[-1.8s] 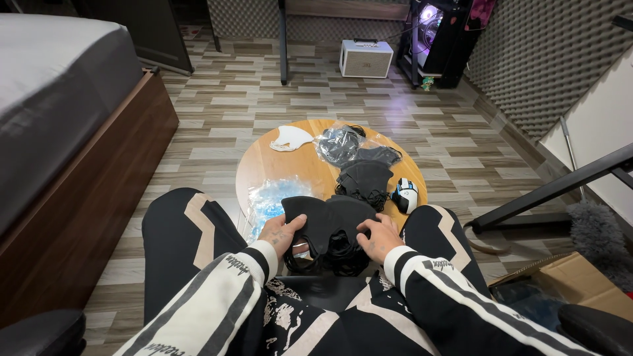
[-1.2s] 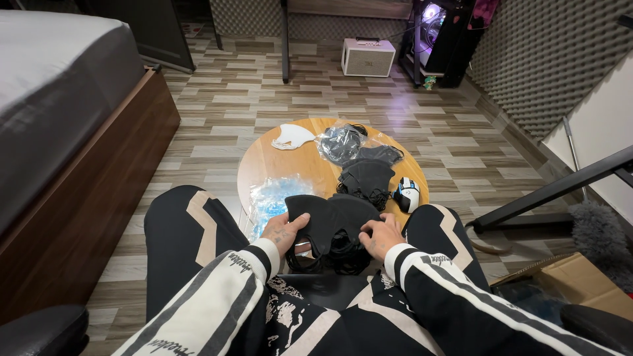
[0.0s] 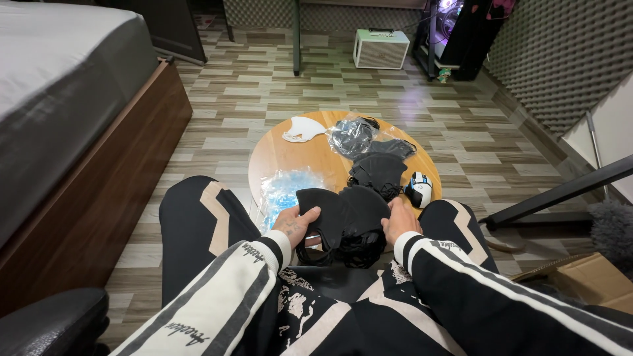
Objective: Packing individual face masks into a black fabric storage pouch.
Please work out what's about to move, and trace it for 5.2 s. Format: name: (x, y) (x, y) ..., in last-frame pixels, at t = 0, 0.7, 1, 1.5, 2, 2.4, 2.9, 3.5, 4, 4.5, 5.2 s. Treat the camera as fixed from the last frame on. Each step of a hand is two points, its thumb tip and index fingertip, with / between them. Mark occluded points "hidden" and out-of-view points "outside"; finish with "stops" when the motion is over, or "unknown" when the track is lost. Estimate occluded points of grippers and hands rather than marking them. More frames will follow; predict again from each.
stack of black face masks: (321, 213) (316, 207) (319, 217) (325, 217) (332, 216) (338, 217) (338, 216) (333, 219) (317, 216) (319, 217) (314, 211)
black face mask: (365, 210) (368, 203) (332, 208) (334, 209) hidden hidden hidden hidden hidden hidden hidden
black face mask: hidden hidden hidden hidden hidden hidden hidden hidden (361, 211) (362, 210) (377, 205)
left hand: (321, 206)/(317, 209) (313, 202)/(311, 207) (327, 205)/(325, 209) (330, 193)/(332, 205) (328, 200)/(327, 211) (313, 183)/(323, 181) (309, 181)/(325, 181) (337, 206)/(335, 218) (321, 205)/(312, 213) (321, 206)/(312, 214) (320, 200)/(310, 210)
right hand: (383, 219)/(389, 207) (389, 200)/(385, 199) (356, 205)/(353, 205) (360, 207)/(361, 202) (353, 195)/(353, 205) (356, 200)/(349, 206) (353, 198)/(344, 208) (349, 197)/(342, 206) (361, 227)/(362, 225) (370, 225)/(374, 220) (404, 198)/(400, 194)

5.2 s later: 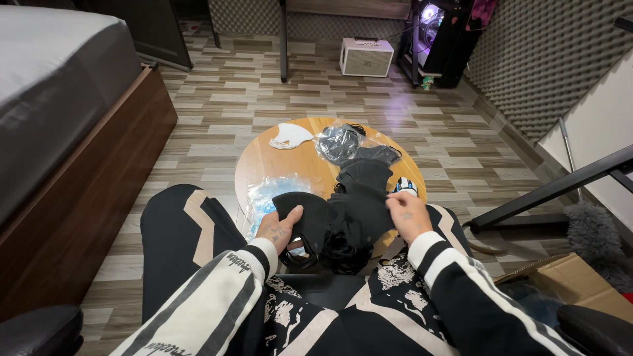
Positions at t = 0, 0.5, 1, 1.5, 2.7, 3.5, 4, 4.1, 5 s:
stack of black face masks: (302, 217) (311, 225) (321, 224) (325, 222) (310, 221) stops
black face mask: (364, 210) (321, 218) (325, 220) hidden hidden hidden hidden hidden hidden
black face mask: hidden hidden hidden hidden (352, 215) (352, 215) (355, 215) (354, 213) (319, 216)
left hand: (308, 205)/(298, 215) (321, 212)/(320, 220) (323, 204)/(322, 219) (295, 185)/(306, 183) (311, 210)/(303, 216) (311, 211)/(303, 215) (311, 211)/(304, 214) (311, 210)/(302, 215) (320, 213)/(317, 215)
right hand: (390, 202)/(386, 198) (337, 207)/(338, 203) (338, 206)/(341, 200) (343, 200)/(336, 209) (350, 228)/(351, 226) (370, 226)/(372, 216) (378, 215)/(376, 210) (378, 214)/(376, 210) (339, 208)/(342, 206)

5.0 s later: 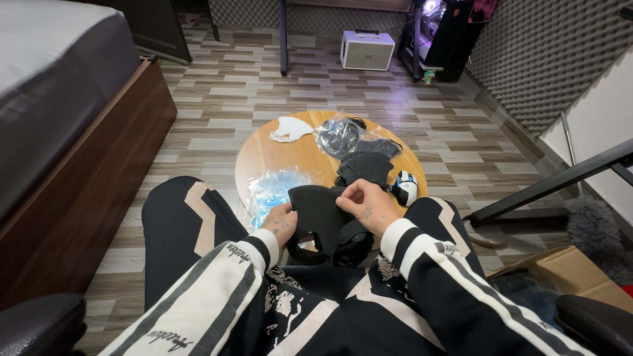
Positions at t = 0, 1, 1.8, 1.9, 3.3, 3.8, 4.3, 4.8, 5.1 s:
stack of black face masks: (312, 218) (327, 213) (318, 212) (311, 212) (312, 214) (311, 213) (309, 212) (302, 205) (303, 206)
black face mask: hidden hidden hidden hidden (353, 211) (353, 211) (348, 210) (367, 193) (349, 201)
left hand: (321, 207)/(318, 208) (299, 181)/(307, 178) (314, 203)/(310, 209) (311, 203)/(306, 209) (313, 205)/(304, 209) (313, 204)/(305, 209) (312, 204)/(304, 209) (296, 198)/(291, 205) (300, 196)/(294, 204)
right hand: (340, 201)/(343, 200) (343, 196)/(335, 204) (348, 188)/(345, 198) (353, 198)/(358, 203) (368, 216)/(376, 202) (356, 229)/(367, 212) (360, 219)/(364, 208) (390, 193)/(388, 190) (358, 197)/(353, 193)

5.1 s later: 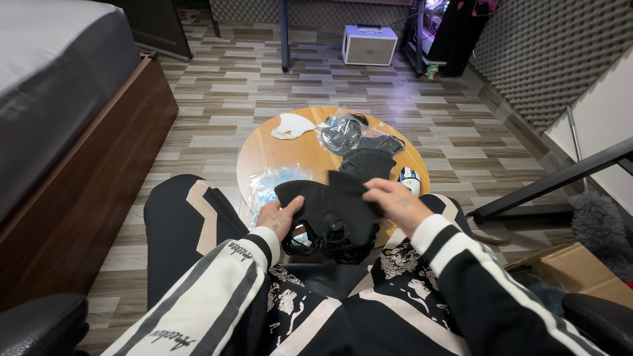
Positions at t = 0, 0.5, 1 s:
stack of black face masks: (306, 205) (314, 213) (326, 212)
black face mask: (351, 200) (323, 207) hidden
left hand: (302, 196)/(296, 204) (324, 193)/(316, 202) (313, 190)/(320, 203)
right hand: (361, 195)/(356, 192) (337, 203)/(346, 199) (340, 188)/(334, 193)

